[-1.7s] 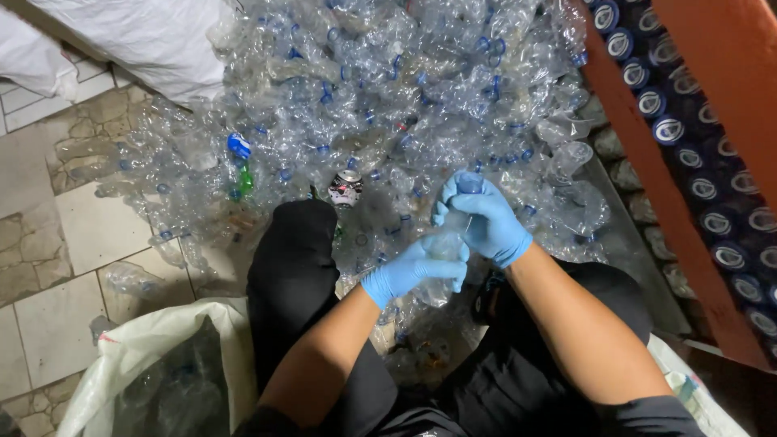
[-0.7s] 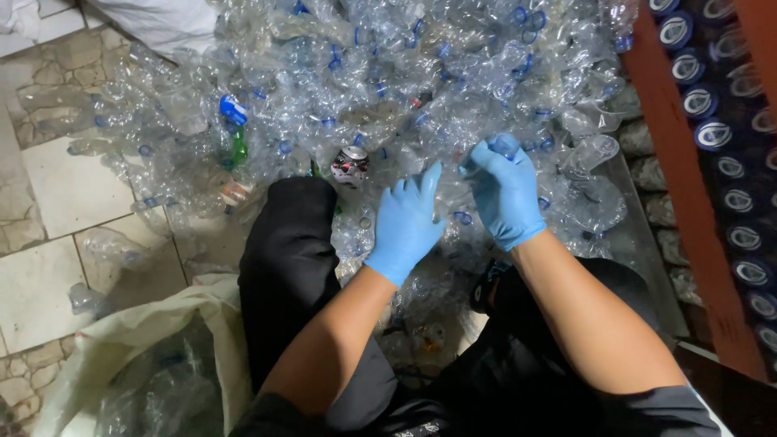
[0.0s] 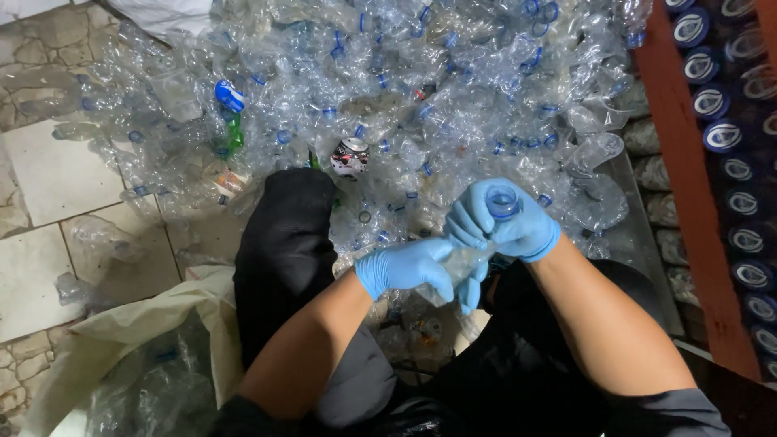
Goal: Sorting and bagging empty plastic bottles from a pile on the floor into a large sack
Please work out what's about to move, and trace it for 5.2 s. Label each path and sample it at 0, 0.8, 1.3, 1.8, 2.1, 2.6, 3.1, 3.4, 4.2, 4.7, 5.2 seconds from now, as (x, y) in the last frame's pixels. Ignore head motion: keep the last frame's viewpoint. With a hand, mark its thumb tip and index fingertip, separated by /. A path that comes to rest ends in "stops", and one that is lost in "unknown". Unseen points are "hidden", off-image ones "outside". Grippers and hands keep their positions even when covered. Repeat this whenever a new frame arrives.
small clear plastic bottle with blue neck ring: (467, 252) (466, 185) (459, 203) (461, 251) (464, 262) (482, 320) (422, 223) (297, 324) hidden hidden hidden
left hand: (454, 298)/(487, 282) (447, 209)/(466, 160) (444, 238)/(449, 209) (458, 293)/(478, 274) (464, 324)/(475, 320) (476, 350)/(491, 335) (436, 282)/(416, 234) (308, 388)/(286, 328) (230, 385)/(196, 345) (395, 197)/(393, 180) (428, 187)/(390, 142)
right hand: (492, 242)/(485, 227) (489, 139)/(498, 142) (449, 179)/(459, 171) (436, 238)/(443, 222) (456, 251)/(449, 237) (467, 285)/(458, 273) (458, 194)/(411, 151) (430, 174)/(413, 158) (432, 233)/(432, 215) (458, 180)/(475, 157) (458, 149)/(456, 153)

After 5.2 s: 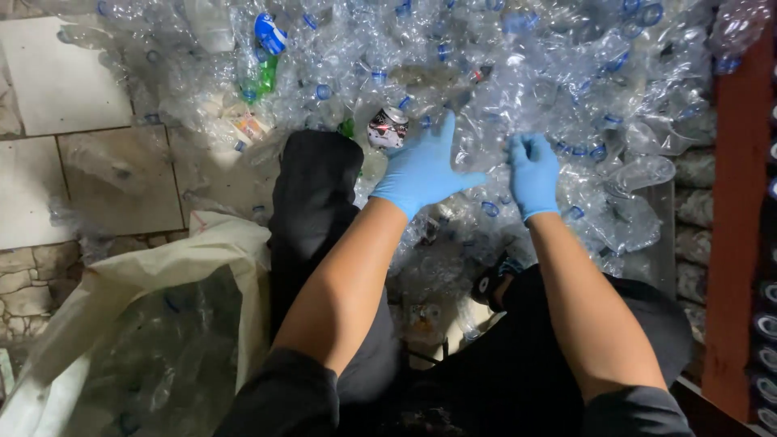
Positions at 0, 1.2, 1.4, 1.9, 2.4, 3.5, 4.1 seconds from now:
large crumpled bluish clear plastic bottle: (488, 134) (544, 172) (532, 179) (506, 186) (544, 242) (488, 194) (547, 263)
left hand: (486, 177)/(450, 120) (512, 243)/(518, 167) (541, 243)/(528, 172) (525, 250)/(514, 206) (502, 284)/(562, 291) (501, 230)/(483, 203) (514, 271)/(553, 249)
right hand: (512, 141)/(508, 144) (571, 139)/(574, 111) (531, 135)/(548, 113) (544, 159)/(542, 107) (645, 191)/(606, 182) (484, 132)/(494, 136) (662, 232)/(624, 199)

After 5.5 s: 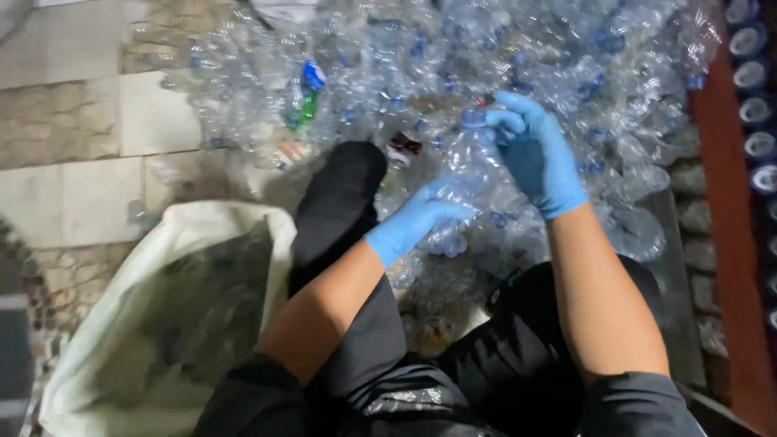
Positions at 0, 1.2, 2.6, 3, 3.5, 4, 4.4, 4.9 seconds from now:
large crumpled bluish clear plastic bottle: (461, 180) (221, 292) hidden hidden hidden hidden hidden hidden
clear plastic bottle with blue neck ring: hidden hidden hidden (491, 189) (518, 177) (498, 200) (509, 233) (499, 210)
left hand: (477, 217)/(458, 182) (245, 300)/(194, 271) (461, 177)/(455, 164) (453, 176)/(441, 170) (497, 209)/(498, 156) (485, 224)/(473, 215) (494, 285)/(489, 278) (508, 252)/(489, 240)
right hand: (515, 98)/(487, 89) (485, 215)/(485, 204) (481, 222)/(503, 196) (510, 194)/(527, 178) (547, 144)/(543, 166) (496, 174)/(504, 174) (503, 231)/(510, 215) (502, 189)/(504, 181)

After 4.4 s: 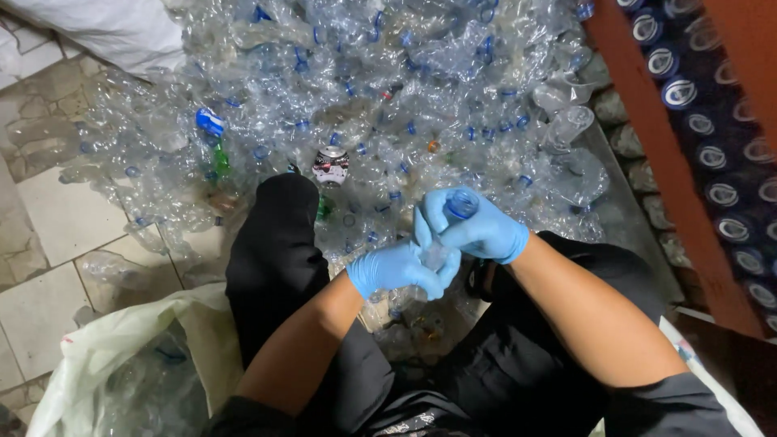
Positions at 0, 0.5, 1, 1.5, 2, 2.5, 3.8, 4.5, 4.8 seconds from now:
clear plastic bottle with blue neck ring: (442, 243) (426, 220) (433, 180) (436, 207) (435, 224) (429, 249) (409, 209) outside outside
left hand: (448, 295)/(441, 290) (448, 261)/(431, 249) (415, 199)/(417, 155) (432, 242)/(422, 237) (436, 275)/(448, 254) (432, 305)/(442, 283) (431, 265)/(419, 254) outside outside
right hand: (429, 251)/(432, 231) (421, 199)/(422, 189) (448, 135)/(451, 142) (419, 191)/(424, 180) (430, 213)/(431, 208) (434, 246)/(422, 230) (429, 151)/(395, 147) (384, 212)/(376, 208) (410, 224)/(404, 211)

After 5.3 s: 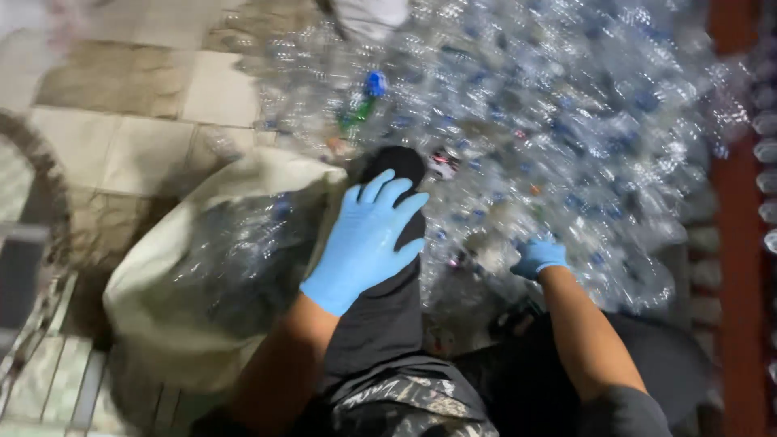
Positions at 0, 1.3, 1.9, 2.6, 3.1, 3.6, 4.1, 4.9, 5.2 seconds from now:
crushed clear plastic bottle: hidden (576, 221) (552, 200) (538, 235) (538, 227) (539, 223) (532, 210) (528, 237) (524, 234)
left hand: (418, 243)/(422, 197) (530, 237)/(556, 173) (538, 218)/(539, 182) (527, 254)/(524, 249) (523, 230)/(542, 208) (518, 225)/(538, 211) (541, 221)/(541, 212) (539, 255)/(529, 231) (530, 250)/(523, 227)
right hand: (507, 265)/(516, 250) (604, 205)/(598, 198) (582, 222)/(589, 170) (551, 243)/(560, 225) (531, 238)/(547, 227) (537, 227)/(540, 207) (545, 222)/(540, 195) (539, 234)/(541, 229) (532, 244)/(537, 234)

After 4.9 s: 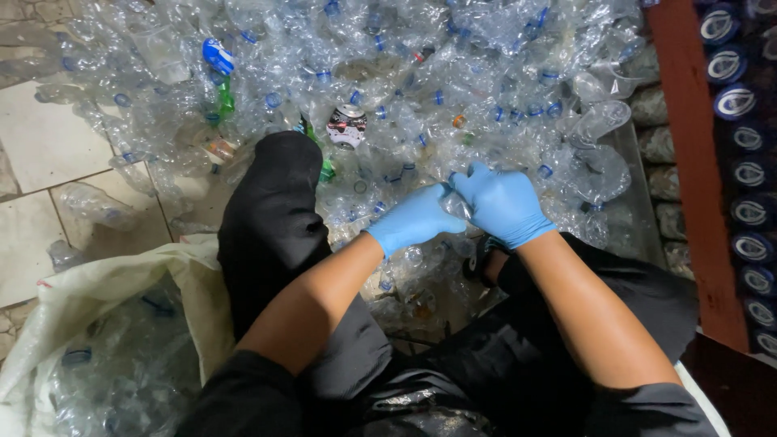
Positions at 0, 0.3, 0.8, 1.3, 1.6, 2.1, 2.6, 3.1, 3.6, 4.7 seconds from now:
crushed clear plastic bottle: (455, 204) (451, 202) (444, 207) (445, 205) (443, 201) (446, 190) (455, 200) (456, 188) (306, 300) hidden
left hand: (470, 233)/(455, 195) (460, 228)/(447, 196) (459, 228)/(444, 202) (445, 172)/(449, 179) (453, 189)/(452, 178) (469, 208)/(453, 154) (469, 226)/(456, 162) (461, 207)/(450, 171) (327, 313)/(279, 315) (294, 273)/(269, 248)
right hand: (468, 193)/(467, 187) (464, 204)/(465, 191) (433, 229)/(441, 197) (439, 222)/(456, 190) (446, 201)/(458, 191) (454, 165)/(463, 184) (457, 161)/(455, 190) (469, 123)/(447, 127) (434, 149)/(418, 144) (434, 213)/(442, 199)

